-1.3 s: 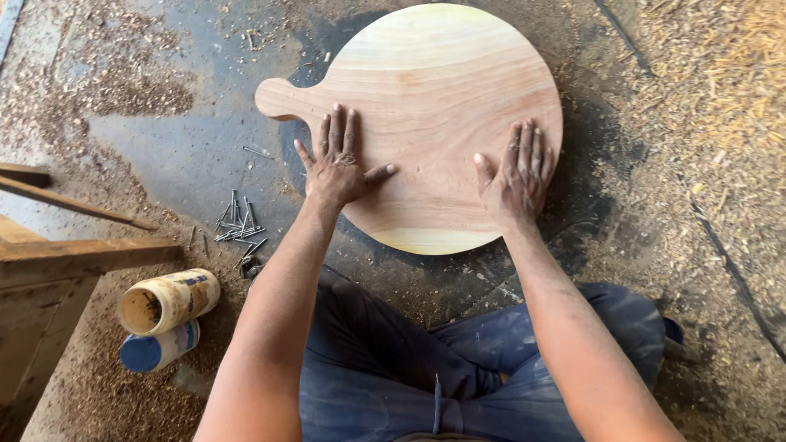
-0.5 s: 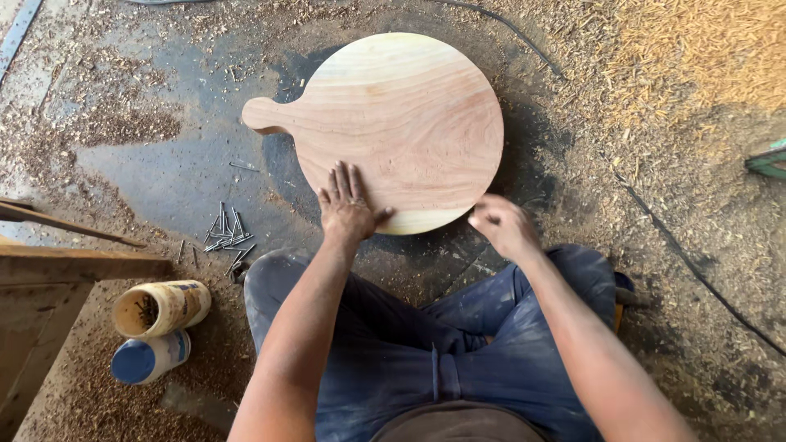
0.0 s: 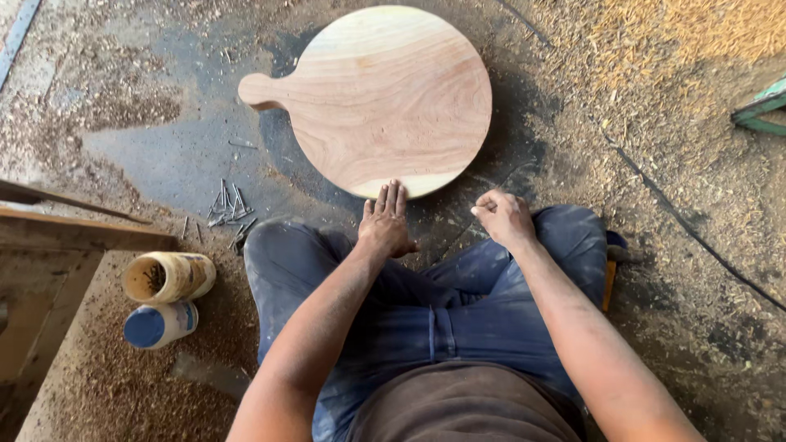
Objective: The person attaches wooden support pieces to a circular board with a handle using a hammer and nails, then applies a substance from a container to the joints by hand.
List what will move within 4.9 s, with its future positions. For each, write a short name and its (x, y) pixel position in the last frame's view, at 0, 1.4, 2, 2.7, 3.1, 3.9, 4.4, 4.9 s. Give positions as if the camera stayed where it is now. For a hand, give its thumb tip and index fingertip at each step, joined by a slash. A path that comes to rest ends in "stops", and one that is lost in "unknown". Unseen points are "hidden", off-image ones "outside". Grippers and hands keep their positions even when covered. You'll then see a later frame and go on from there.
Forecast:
left hand: (421, 249)/(401, 185) (413, 206)/(430, 157) (336, 195)/(342, 148) (354, 189)/(361, 144) (426, 212)/(435, 165) (421, 219)/(437, 171) (375, 204)/(386, 156) (375, 203)/(392, 150)
right hand: (475, 206)/(481, 204) (468, 221)/(467, 210) stops

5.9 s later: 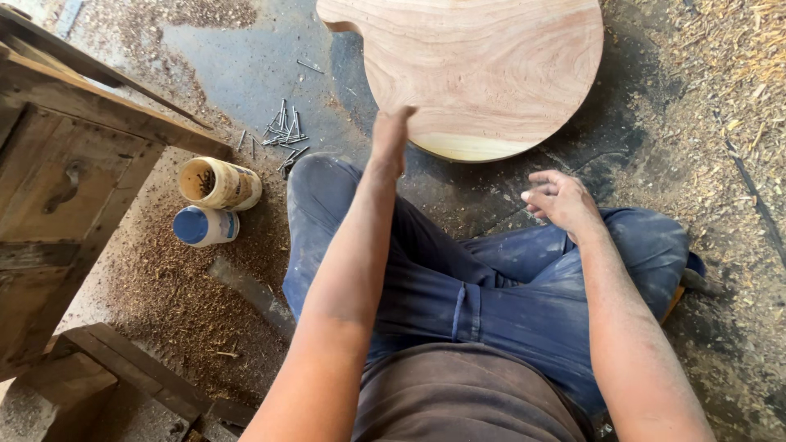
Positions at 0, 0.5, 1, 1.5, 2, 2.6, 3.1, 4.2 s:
left hand: (414, 109)/(384, 114) (470, 146)/(443, 146) (394, 94)/(379, 87) (403, 116)/(397, 129) (407, 117)/(388, 120) (389, 122)/(383, 127) (402, 116)/(386, 127) (395, 90)/(396, 90)
right hand: (525, 198)/(532, 180) (522, 196)/(528, 177) (519, 191)/(529, 168) (523, 181)/(543, 158) (536, 155)/(577, 119) (537, 153)/(577, 118) stops

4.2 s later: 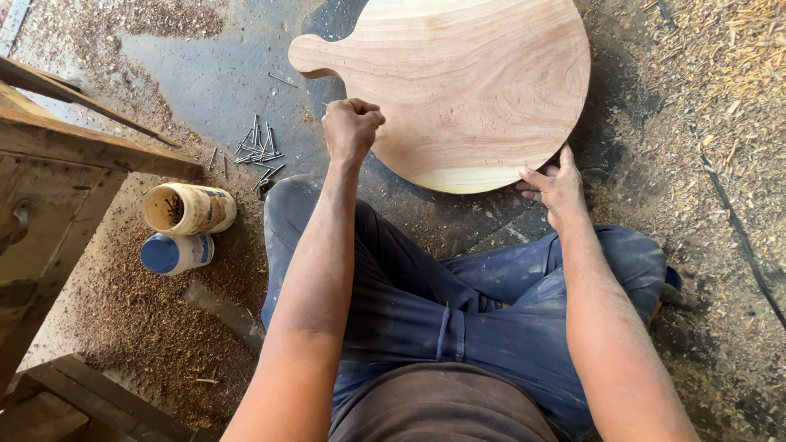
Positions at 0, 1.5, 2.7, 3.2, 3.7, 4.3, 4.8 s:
left hand: (376, 112)/(377, 111) (418, 160)/(384, 104) (414, 158)/(393, 108) (413, 181)/(381, 123) (426, 156)/(407, 101) (434, 154)/(429, 76) (436, 143)/(430, 67)
right hand: (522, 171)/(561, 139) (518, 175)/(546, 147) (507, 191)/(540, 149) (492, 193)/(530, 147) (490, 175)/(527, 120) (480, 104)/(518, 52) (476, 66)/(521, 14)

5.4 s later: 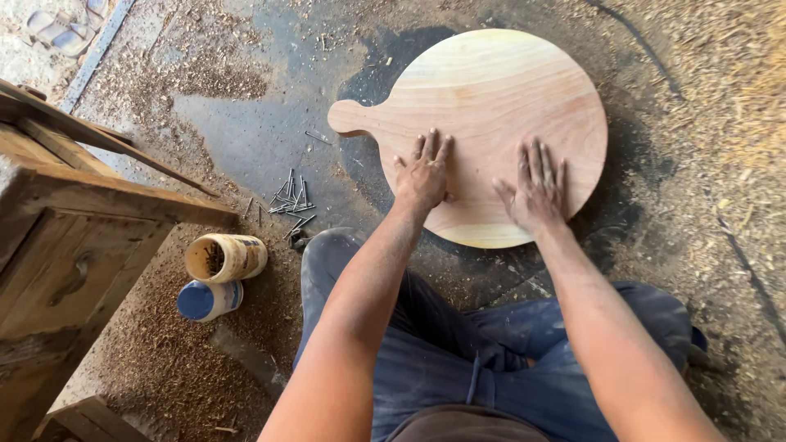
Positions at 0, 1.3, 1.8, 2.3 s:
round wooden board with handle and supports: (491, 138) (486, 137) (488, 137) (598, 155)
left hand: (447, 197)/(447, 137) (393, 147)/(390, 160) (444, 176)/(410, 175) (676, 145)/(593, 133)
right hand: (496, 182)/(525, 143) (528, 252)/(527, 245) (530, 268)/(530, 244) (655, 294)/(676, 252)

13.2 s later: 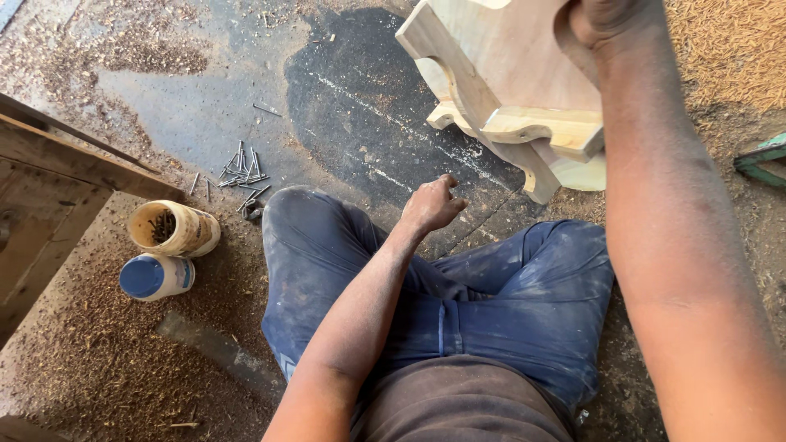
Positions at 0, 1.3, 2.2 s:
round wooden board with handle and supports: (540, 68) (428, 88) (461, 98)
left hand: (464, 202)/(450, 183) (430, 217)/(435, 221) (269, 152)/(214, 137)
right hand: (417, 44)/(425, 7) (313, 40)/(301, 22) (338, 132)/(332, 126)

